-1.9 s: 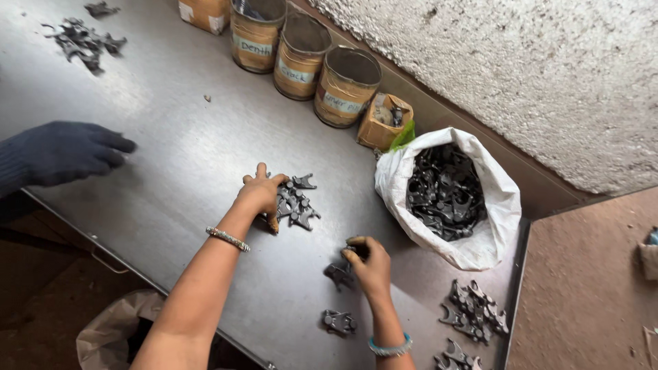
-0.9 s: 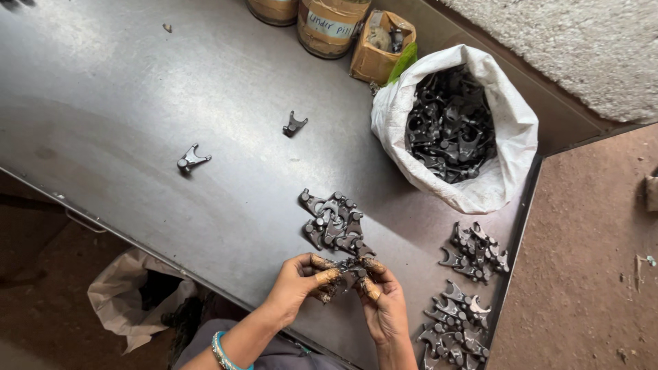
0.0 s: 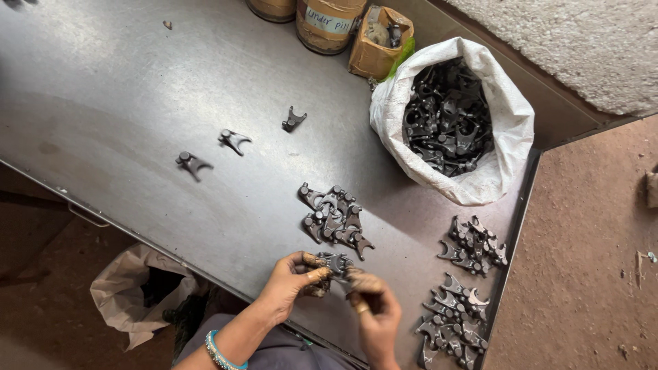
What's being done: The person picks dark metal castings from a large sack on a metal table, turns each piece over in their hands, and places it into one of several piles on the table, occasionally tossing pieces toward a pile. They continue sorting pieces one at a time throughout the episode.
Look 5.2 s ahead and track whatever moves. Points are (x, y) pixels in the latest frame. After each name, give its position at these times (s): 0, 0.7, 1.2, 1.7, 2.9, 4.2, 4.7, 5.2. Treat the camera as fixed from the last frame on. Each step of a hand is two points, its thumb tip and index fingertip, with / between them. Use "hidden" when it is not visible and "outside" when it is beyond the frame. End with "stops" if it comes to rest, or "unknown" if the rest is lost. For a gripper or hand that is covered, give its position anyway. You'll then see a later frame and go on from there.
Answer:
handful of dark metal fork castings: hidden (310, 272) (334, 277) (314, 274) (326, 265) (302, 257) (326, 262) (443, 135)
left hand: (322, 267)/(320, 264) (332, 264)/(327, 252) (333, 244)/(349, 260) (328, 255)/(333, 255) (326, 238)/(342, 243) (298, 229)/(316, 231) (323, 241)/(334, 237) (439, 108)/(434, 94)
right hand: (354, 297)/(358, 283) (372, 252)/(382, 236) (381, 263)/(381, 250) (378, 282)/(387, 270) (365, 266)/(367, 249) (356, 255)/(365, 239) (355, 226)/(362, 215) (347, 241)/(362, 234)

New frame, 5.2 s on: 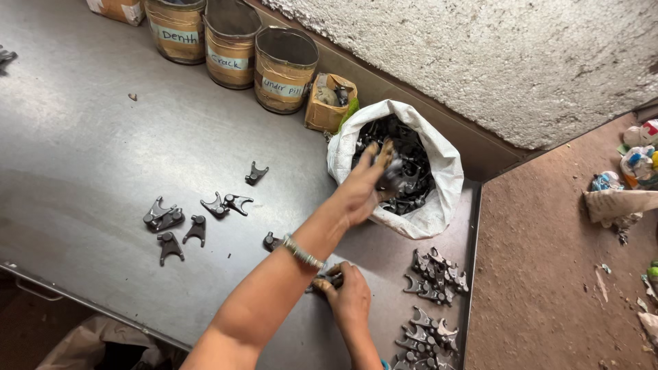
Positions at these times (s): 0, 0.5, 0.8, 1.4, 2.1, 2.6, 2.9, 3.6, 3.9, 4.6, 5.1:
dark metal fork casting: (331, 279) (327, 294) (321, 299) (269, 290) hidden hidden hidden hidden hidden hidden hidden
dark metal fork casting: hidden hidden hidden hidden (329, 295) (331, 300) (350, 321) (353, 315) (348, 325) (340, 320) (363, 309)
left hand: (386, 154)/(382, 142) (294, 248)/(295, 237) (302, 295)/(306, 277) (266, 267)/(278, 268) (296, 296)/(282, 253) (295, 295)/(282, 254) (295, 295)/(281, 255) (286, 292)/(278, 255) (289, 292)/(280, 256) (292, 294)/(281, 259) (297, 305)/(289, 274)
right hand: (319, 286)/(333, 277) (330, 302)/(338, 286) (328, 309)/(339, 293) (315, 288)/(314, 273) (339, 302)/(349, 284) (337, 311)/(345, 293) (362, 324)/(371, 313) (363, 324)/(363, 313) (357, 330)/(373, 312) (346, 327)/(363, 307) (368, 320)/(366, 304)

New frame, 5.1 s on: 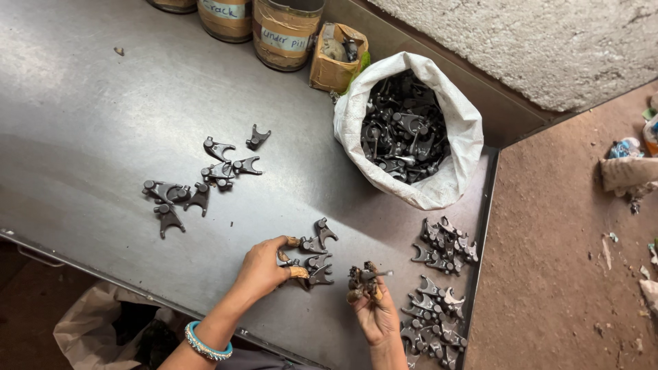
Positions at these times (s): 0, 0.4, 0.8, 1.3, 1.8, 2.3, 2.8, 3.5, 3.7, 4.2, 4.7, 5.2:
dark metal fork casting: (368, 275) (356, 263) hidden hidden hidden hidden hidden hidden hidden hidden hidden hidden
handful of dark metal fork castings: hidden hidden (289, 272) (299, 273) (299, 287) (297, 288) (263, 300) (87, 366) (89, 354) (287, 281) (272, 295) (291, 278)
dark metal fork casting: hidden hidden hidden hidden hidden hidden hidden hidden hidden hidden (352, 239) (364, 247)
left hand: (303, 271)/(294, 241) (305, 255)/(300, 247) (293, 249)/(295, 245) (300, 253)/(306, 249) (306, 260)/(318, 259) (305, 262)/(316, 260) (271, 289)/(273, 278) (99, 324)/(106, 324) (89, 310)/(101, 311) (286, 251)/(307, 258) (280, 271)/(288, 268) (300, 266)/(304, 253)
right hand: (374, 286)/(372, 271) (357, 275)/(355, 266) (317, 231)/(327, 213) (348, 256)/(354, 239) (343, 257)/(337, 256) (343, 268)/(341, 263) (290, 287)/(300, 278) (318, 239)/(320, 227) (329, 238)/(335, 231) (337, 253)/(337, 244) (345, 244)/(351, 229) (375, 245)/(375, 233)

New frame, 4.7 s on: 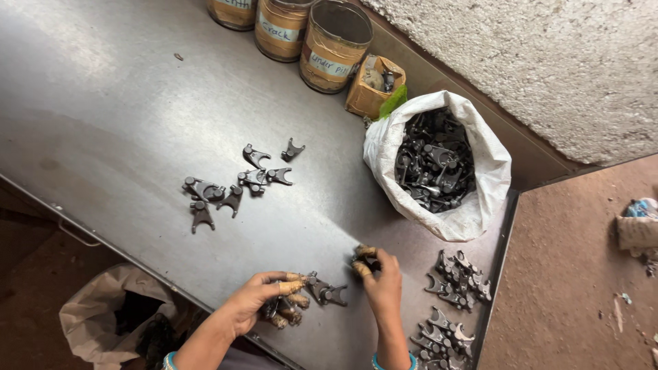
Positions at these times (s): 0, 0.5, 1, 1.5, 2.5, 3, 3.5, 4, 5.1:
dark metal fork casting: (292, 150) (292, 150) (292, 150) (292, 150) (292, 150) (292, 150) (292, 150) (292, 150) (263, 162)
dark metal fork casting: (279, 176) (279, 176) (279, 176) (279, 176) (279, 176) (279, 176) (279, 176) (279, 176) (257, 173)
dark metal fork casting: (202, 216) (202, 216) (202, 216) (202, 216) (202, 216) (202, 216) (202, 216) (202, 216) (239, 201)
dark metal fork casting: (205, 190) (205, 190) (205, 190) (205, 190) (205, 190) (205, 190) (205, 190) (205, 190) (234, 187)
handful of dark metal fork castings: (280, 305) (301, 291) (303, 291) (299, 277) (305, 290) (292, 284) (284, 279) (335, 245) hidden
dark metal fork casting: (365, 261) (375, 271) hidden hidden hidden hidden hidden hidden hidden
dark metal fork casting: hidden hidden (334, 269) (334, 269) (334, 269) (332, 278) (331, 287) (382, 270) hidden
left hand: (292, 282)/(299, 280) (312, 280)/(316, 268) (301, 269)/(314, 268) (291, 252)/(305, 255) (300, 267)/(320, 270) (278, 259)/(301, 260) (269, 256)/(288, 256) (322, 220)/(341, 217) (245, 223)/(229, 170)
right hand: (357, 265)/(365, 251) (386, 271)/(387, 258) (338, 295)/(347, 276) (369, 291)/(372, 279) (368, 290)/(371, 276) (334, 271)/(331, 256) (337, 298)/(344, 274) (398, 268)/(389, 260) (244, 181)/(256, 160)

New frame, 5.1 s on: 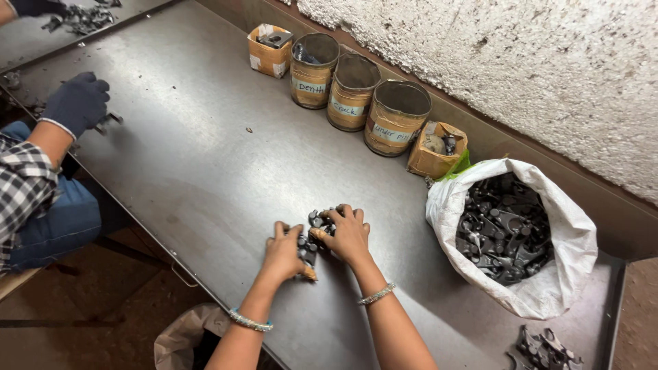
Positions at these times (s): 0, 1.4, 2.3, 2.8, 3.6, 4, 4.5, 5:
handful of dark metal fork castings: hidden hidden (369, 368) (374, 367) (368, 360) (374, 366) (369, 361) (330, 326)
dark metal fork casting: hidden hidden hidden hidden (435, 354) (409, 353) (404, 365) outside
left hand: (310, 275)/(300, 224) (372, 362)/(371, 309) (366, 337)/(383, 345) (374, 330)/(393, 339) (367, 325)/(385, 330) (380, 337)/(391, 339) (393, 368)/(390, 358) (349, 327)/(347, 298)
right hand: (312, 235)/(323, 216) outside (426, 347)/(443, 340) (446, 354)/(437, 349) (433, 362)/(456, 351) (413, 366)/(434, 347) outside/(426, 351) outside

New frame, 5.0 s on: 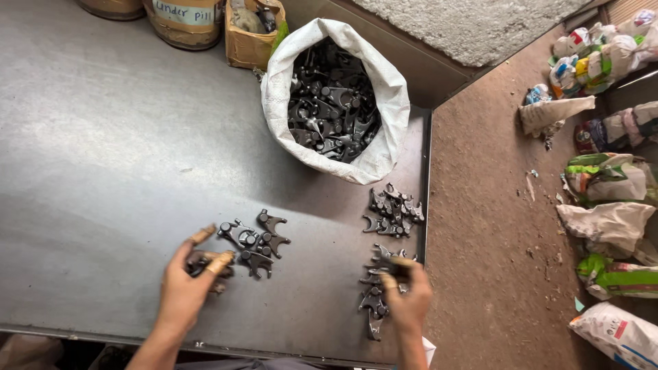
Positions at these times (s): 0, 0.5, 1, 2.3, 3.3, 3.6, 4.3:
handful of dark metal fork castings: (204, 267) (259, 289) (236, 268) (255, 274) (263, 287) (269, 281) (233, 279)
dark metal fork casting: (391, 267) (358, 255) hidden hidden hidden hidden hidden
left hand: (225, 258)/(214, 231) (286, 295)/(279, 268) (256, 257)/(221, 224) (242, 248)/(255, 247) (262, 259)/(274, 255) (254, 260)/(269, 254) (216, 259)/(230, 249)
right hand: (384, 273)/(395, 262) (357, 266)/(371, 253) (339, 250)/(348, 233) (298, 252)/(300, 232) (305, 248)/(299, 234) (283, 258)/(281, 244) (270, 243)/(260, 225)

